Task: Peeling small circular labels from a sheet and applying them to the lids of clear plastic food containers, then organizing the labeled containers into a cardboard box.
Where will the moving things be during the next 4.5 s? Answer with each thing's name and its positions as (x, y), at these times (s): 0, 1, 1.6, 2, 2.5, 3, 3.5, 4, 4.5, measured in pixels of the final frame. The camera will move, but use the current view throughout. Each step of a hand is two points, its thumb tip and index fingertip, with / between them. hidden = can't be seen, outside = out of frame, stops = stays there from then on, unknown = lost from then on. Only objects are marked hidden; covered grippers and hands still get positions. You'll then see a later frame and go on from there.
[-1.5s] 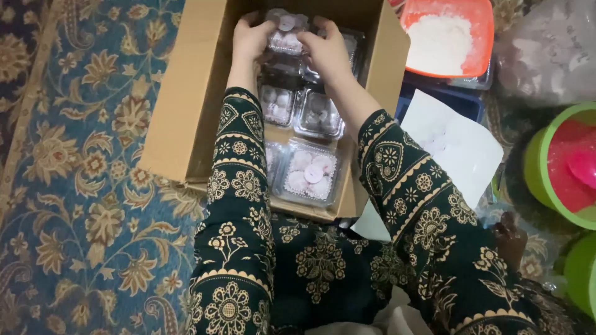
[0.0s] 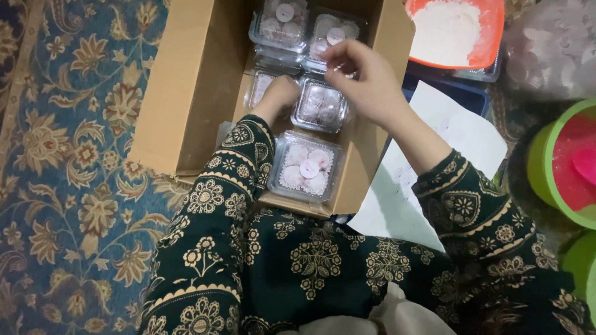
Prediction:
clear plastic container of sweets: (269, 93) (297, 143) (322, 38) (321, 36) (321, 30) (323, 31) (328, 28) stops
clear plastic container of sweets: (321, 106) (321, 106) (321, 106) (321, 106) (321, 106) (316, 105) (286, 105) (294, 175) (300, 177)
left hand: (297, 86)/(296, 91) (295, 119)/(276, 109) (319, 4)/outside (285, 29)/(286, 43) (308, 88)/(291, 98) (317, 97)/(297, 86) (286, 98)/(281, 81) (299, 170)/(282, 145) (297, 149)/(280, 146)
right hand: (331, 74)/(324, 63) (311, 115)/(312, 90) (329, 60)/(339, 16) (326, 64)/(339, 6) (323, 61)/(333, 3) (317, 65)/(324, 5) (318, 67)/(314, 26) (311, 158)/(307, 140) (318, 159)/(310, 140)

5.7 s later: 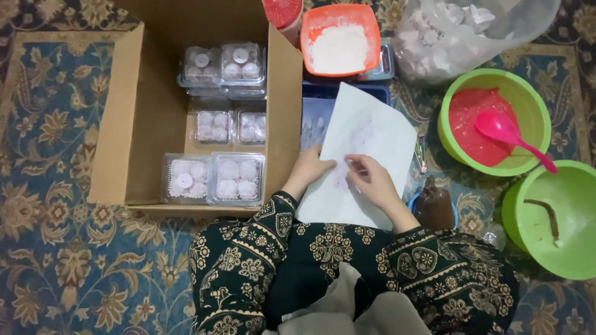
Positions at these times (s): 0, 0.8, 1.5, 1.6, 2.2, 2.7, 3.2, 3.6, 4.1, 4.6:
white label sheet: (360, 155) (368, 154) (369, 154) (368, 154) (373, 150) (374, 148) (369, 146) (375, 144) (370, 150) (369, 151)
left hand: (340, 161)/(327, 152) (355, 164)/(356, 147) (360, 165)/(360, 146) (360, 165)/(359, 146) (357, 163)/(357, 148) (354, 162)/(356, 146) (347, 151)/(348, 147) (345, 156)/(347, 129) (341, 156)/(340, 127) (340, 152)/(337, 123)
right hand: (348, 172)/(347, 157) (357, 166)/(360, 162) (363, 170)/(362, 167) (363, 171)/(362, 167) (362, 170)/(362, 166) (359, 166)/(361, 162) (357, 161)/(360, 153) (360, 163)/(356, 157) (358, 167)/(357, 167) (356, 167)/(352, 165)

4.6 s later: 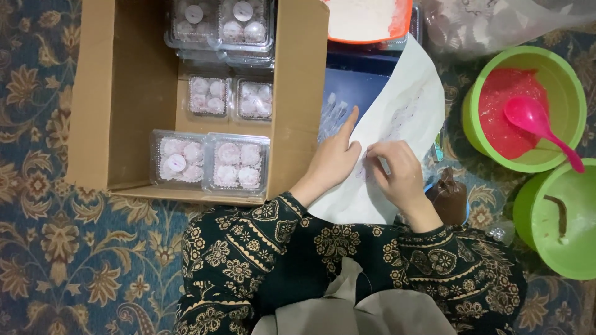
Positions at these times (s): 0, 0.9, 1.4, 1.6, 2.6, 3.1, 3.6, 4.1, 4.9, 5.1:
small round label: hidden (369, 161) (373, 154) (372, 154) (236, 158) (236, 154) (239, 163) stops
left hand: (356, 142)/(355, 106) (337, 141)/(341, 109) (367, 155)/(363, 148) (364, 154)/(362, 151) (233, 163)/(232, 165) (243, 169)/(222, 156) (248, 174)/(228, 129) (242, 152)/(234, 131) (235, 173)/(230, 130) (223, 169)/(227, 129)
right hand: (370, 156)/(367, 154) (372, 159)/(369, 160) (380, 156)/(401, 149) (378, 155)/(399, 143) (365, 158)/(383, 132) (366, 158)/(383, 132) (366, 156)/(384, 131) (367, 154)/(384, 130) (370, 152)/(387, 129) (373, 150)/(391, 127)

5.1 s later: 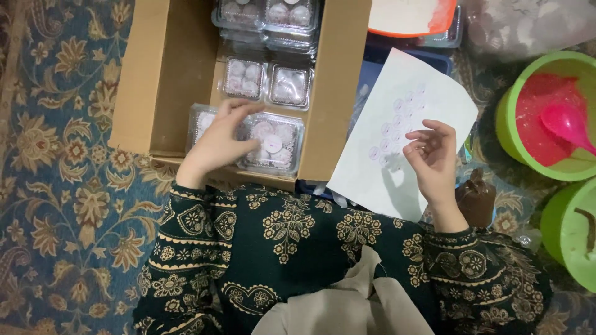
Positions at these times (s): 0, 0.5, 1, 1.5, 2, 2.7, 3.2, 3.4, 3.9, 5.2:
left hand: (258, 147)/(265, 110) (400, 158)/(385, 133) (379, 134)/(366, 117) (396, 135)/(390, 126) (396, 135)/(385, 135) (394, 135)/(386, 131) (393, 134)/(384, 132) (392, 136)/(383, 132) (391, 136)/(383, 133) (381, 129)/(375, 113)
right hand: (405, 144)/(426, 122) (424, 138)/(441, 120) (401, 145)/(407, 129) (395, 143)/(402, 132) (396, 148)/(398, 135) (396, 154)/(391, 149) (396, 155)/(391, 150) (396, 155)/(392, 151) (394, 156)/(390, 149) (408, 149)/(411, 145)

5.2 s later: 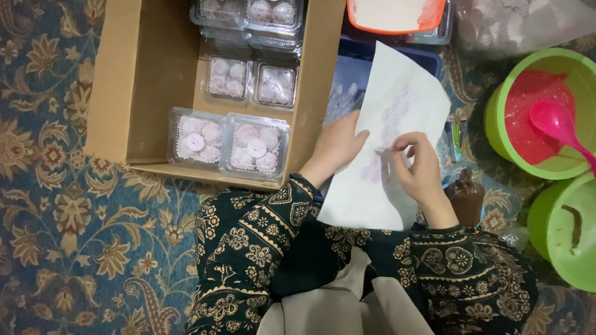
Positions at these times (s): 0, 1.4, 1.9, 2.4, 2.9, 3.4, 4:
white label sheet: (384, 140) (396, 138) stops
small round label: (383, 151) (256, 57) (276, 83) (278, 88) (279, 88) (276, 86) (276, 93)
left hand: (369, 130)/(364, 112) (246, 58)/(241, 62) (272, 85)/(266, 82) (267, 87)/(268, 87) (266, 83)/(265, 80) (280, 92)/(264, 68) (278, 96)/(266, 68)
right hand: (397, 150)/(400, 146) (391, 150)/(404, 128) (382, 154)/(395, 127) (374, 161)/(386, 130) (371, 165)/(381, 134) stops

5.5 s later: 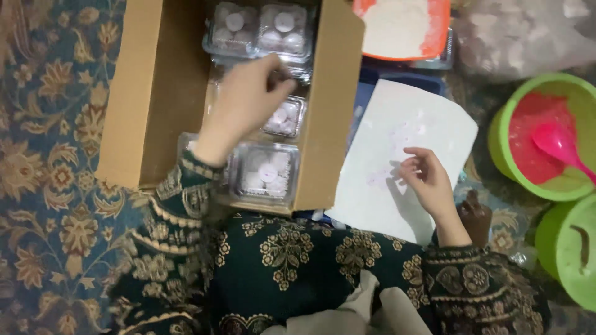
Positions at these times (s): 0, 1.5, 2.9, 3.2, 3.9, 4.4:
left hand: (292, 85)/(292, 84) (382, 153)/(366, 142) (371, 160)/(358, 146) stops
right hand: (402, 167)/(404, 153) (379, 178)/(378, 169) (375, 184)/(371, 182) stops

